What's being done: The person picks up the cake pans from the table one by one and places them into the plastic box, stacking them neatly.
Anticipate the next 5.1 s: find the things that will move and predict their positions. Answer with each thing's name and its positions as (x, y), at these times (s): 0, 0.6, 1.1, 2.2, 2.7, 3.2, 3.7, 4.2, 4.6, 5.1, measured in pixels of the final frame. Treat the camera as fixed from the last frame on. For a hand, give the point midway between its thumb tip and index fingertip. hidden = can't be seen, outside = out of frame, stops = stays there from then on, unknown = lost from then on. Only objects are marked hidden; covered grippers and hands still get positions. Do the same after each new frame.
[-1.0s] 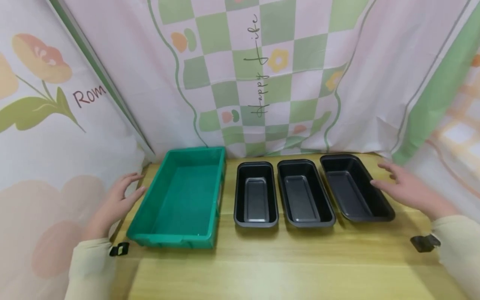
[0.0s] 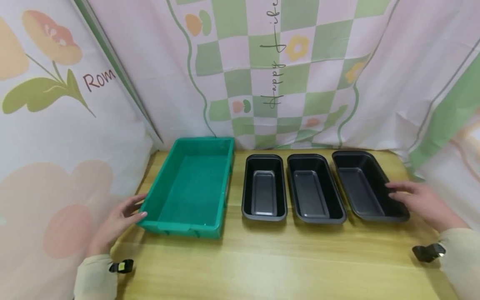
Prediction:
black rectangular cake pan: (369, 186) (372, 184) (367, 173) (320, 167) (300, 167) (281, 166) (259, 167) (232, 164) (209, 167) (193, 175)
right hand: (396, 189) (398, 188) (395, 177) (351, 169) (329, 167) (310, 168) (287, 169) (260, 166) (237, 168) (219, 174)

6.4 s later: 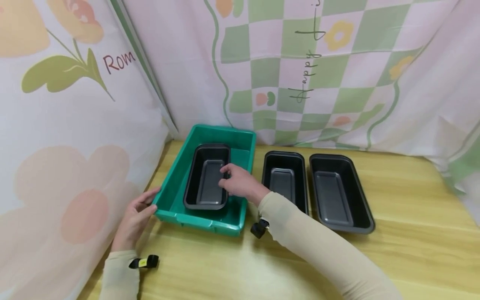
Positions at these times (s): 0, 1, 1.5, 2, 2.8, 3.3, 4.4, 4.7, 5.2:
black rectangular cake pan: (341, 193) (341, 193) (341, 193) (341, 193) (345, 194) (345, 194) (348, 186) (347, 184) (341, 181)
right hand: (229, 177) (300, 165) (368, 172) (375, 184) (372, 193) (372, 193) (378, 184) (377, 182) (370, 180)

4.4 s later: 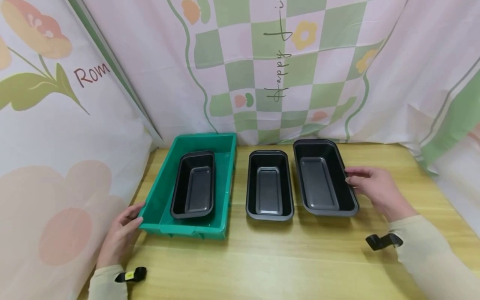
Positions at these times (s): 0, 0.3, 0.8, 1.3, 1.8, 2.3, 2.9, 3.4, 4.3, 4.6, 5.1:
black rectangular cake pan: (324, 178) (322, 176) (316, 173) (301, 175) (285, 175) (265, 177) (239, 176) (218, 173) (192, 178) (192, 179) (192, 184)
right hand: (357, 173) (356, 172) (348, 170) (334, 170) (317, 172) (296, 173) (271, 171) (248, 168) (221, 172) (219, 172) (218, 175)

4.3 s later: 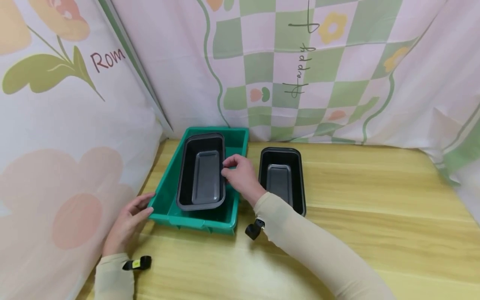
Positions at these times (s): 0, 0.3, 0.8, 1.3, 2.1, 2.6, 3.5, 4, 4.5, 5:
black rectangular cake pan: (282, 182) (282, 182) (282, 182) (282, 182) (282, 182) (282, 182) (288, 185) (288, 185) (290, 180) (284, 170)
right hand: (233, 167) (231, 167) (230, 170) (249, 166) (315, 170) (320, 187) (312, 188) (313, 187) (315, 181) (310, 171)

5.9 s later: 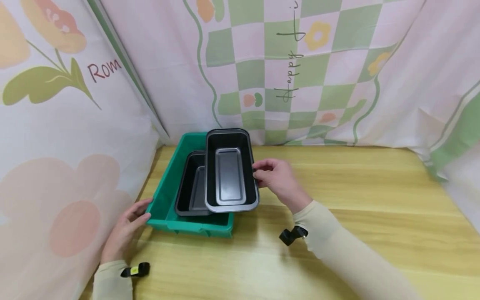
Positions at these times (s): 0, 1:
black rectangular cake pan: (231, 170) (200, 180)
right hand: (263, 171) (230, 177)

